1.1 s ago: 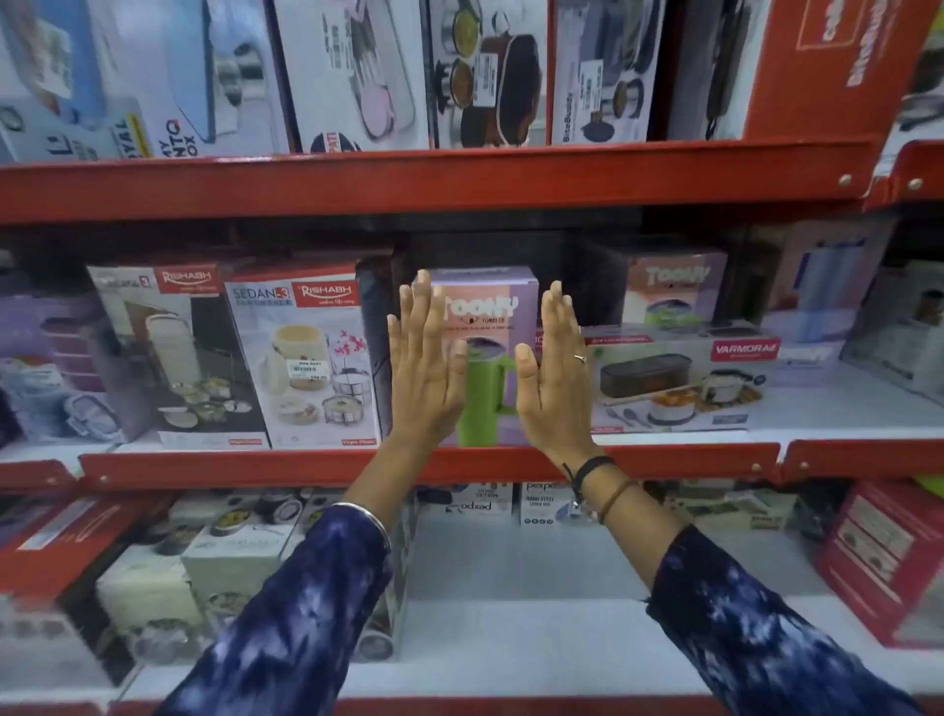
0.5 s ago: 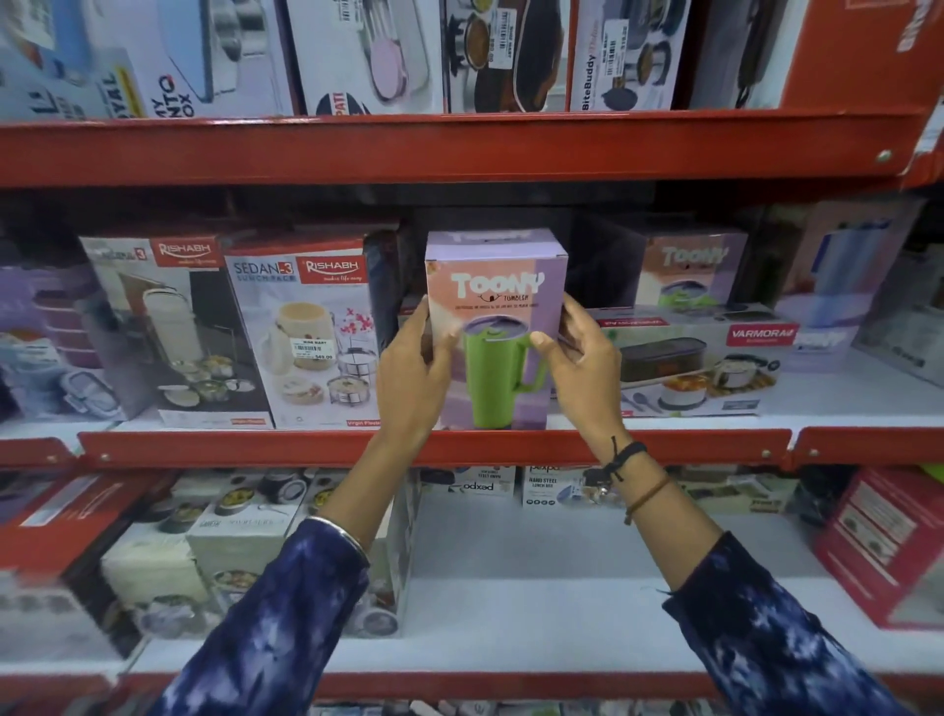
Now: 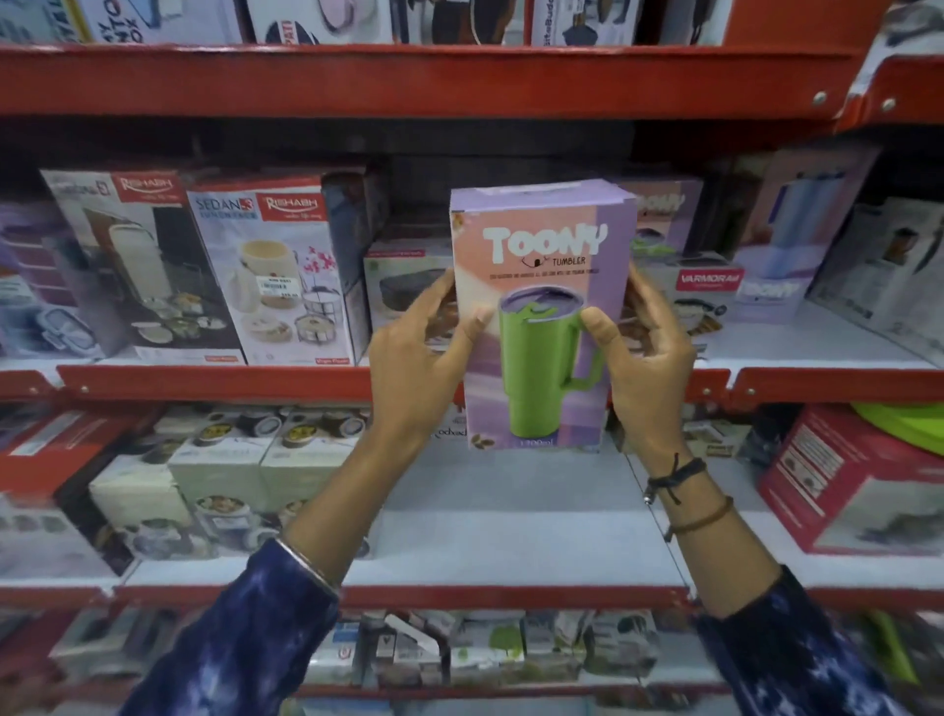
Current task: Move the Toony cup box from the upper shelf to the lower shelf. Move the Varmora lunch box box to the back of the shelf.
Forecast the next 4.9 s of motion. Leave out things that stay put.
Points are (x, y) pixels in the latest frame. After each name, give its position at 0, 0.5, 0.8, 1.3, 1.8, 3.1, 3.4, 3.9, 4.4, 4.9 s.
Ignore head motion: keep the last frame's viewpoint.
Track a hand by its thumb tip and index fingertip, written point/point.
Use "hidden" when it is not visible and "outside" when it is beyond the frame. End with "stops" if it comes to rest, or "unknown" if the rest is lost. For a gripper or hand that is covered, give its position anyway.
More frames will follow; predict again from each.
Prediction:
purple Toony box with green tumbler picture: (538, 319) (580, 460) (572, 494) (567, 499) (563, 508) stops
white Varmora lunch box carton: (683, 304) (683, 304) (683, 304) (683, 304) (683, 304) (556, 381) (523, 345) (455, 310) (448, 316) (448, 317)
left hand: (485, 302)/(453, 262) (539, 478)/(514, 427) (529, 515)/(516, 474) (546, 526)/(521, 473) (559, 320)/(538, 292) (455, 381)/(431, 349) (424, 358)/(388, 322) (410, 335)/(371, 286) (424, 346)/(380, 303) (495, 435)/(480, 400)
right hand: (588, 305)/(625, 262) (619, 478)/(641, 434) (605, 515)/(625, 478) (600, 518)/(612, 486) (695, 330)/(724, 305) (657, 393)/(684, 356) (611, 370)/(648, 330) (538, 333)/(556, 292) (525, 338)/(546, 277) (583, 409)/(606, 372)

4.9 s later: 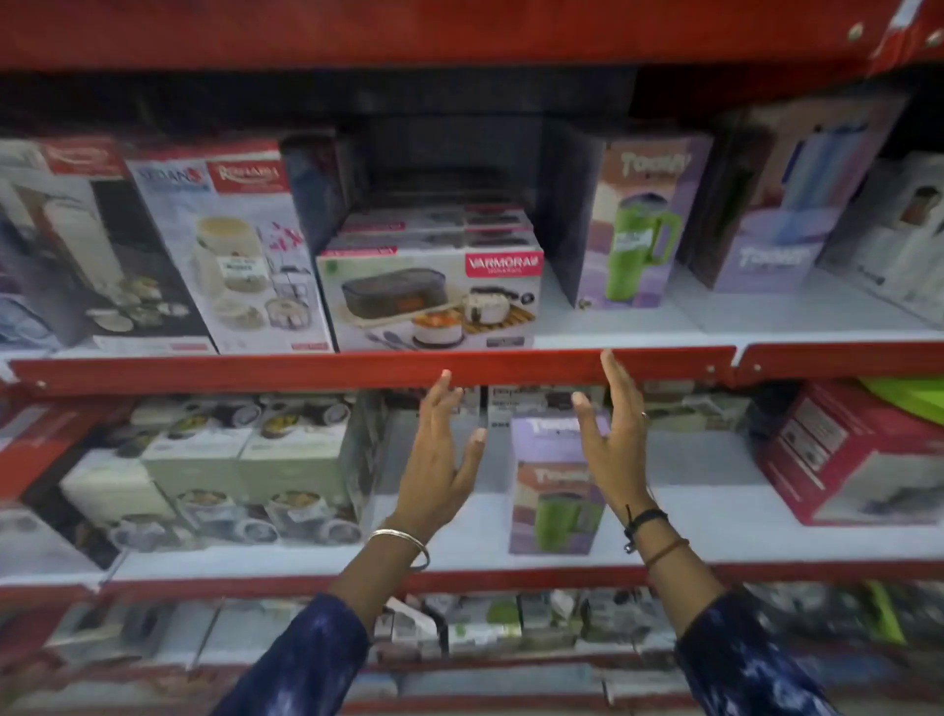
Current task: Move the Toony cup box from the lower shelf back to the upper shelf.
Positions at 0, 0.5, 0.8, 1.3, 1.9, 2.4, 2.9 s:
purple Toony box with green tumbler picture: (558, 489) (563, 485) (584, 476) (607, 440) (692, 275) (677, 246) (660, 249)
left hand: (485, 426)/(468, 387) (519, 521)/(514, 487) (535, 507)/(524, 478) (549, 434)/(541, 417) (621, 287)/(600, 258) (618, 271)/(605, 241) (618, 302)/(635, 226)
right hand: (579, 394)/(604, 353) (603, 499)/(601, 483) (643, 502)/(637, 470) (663, 436)/(675, 402) (732, 309)/(787, 250) (702, 276)/(740, 230) (681, 282)/(705, 216)

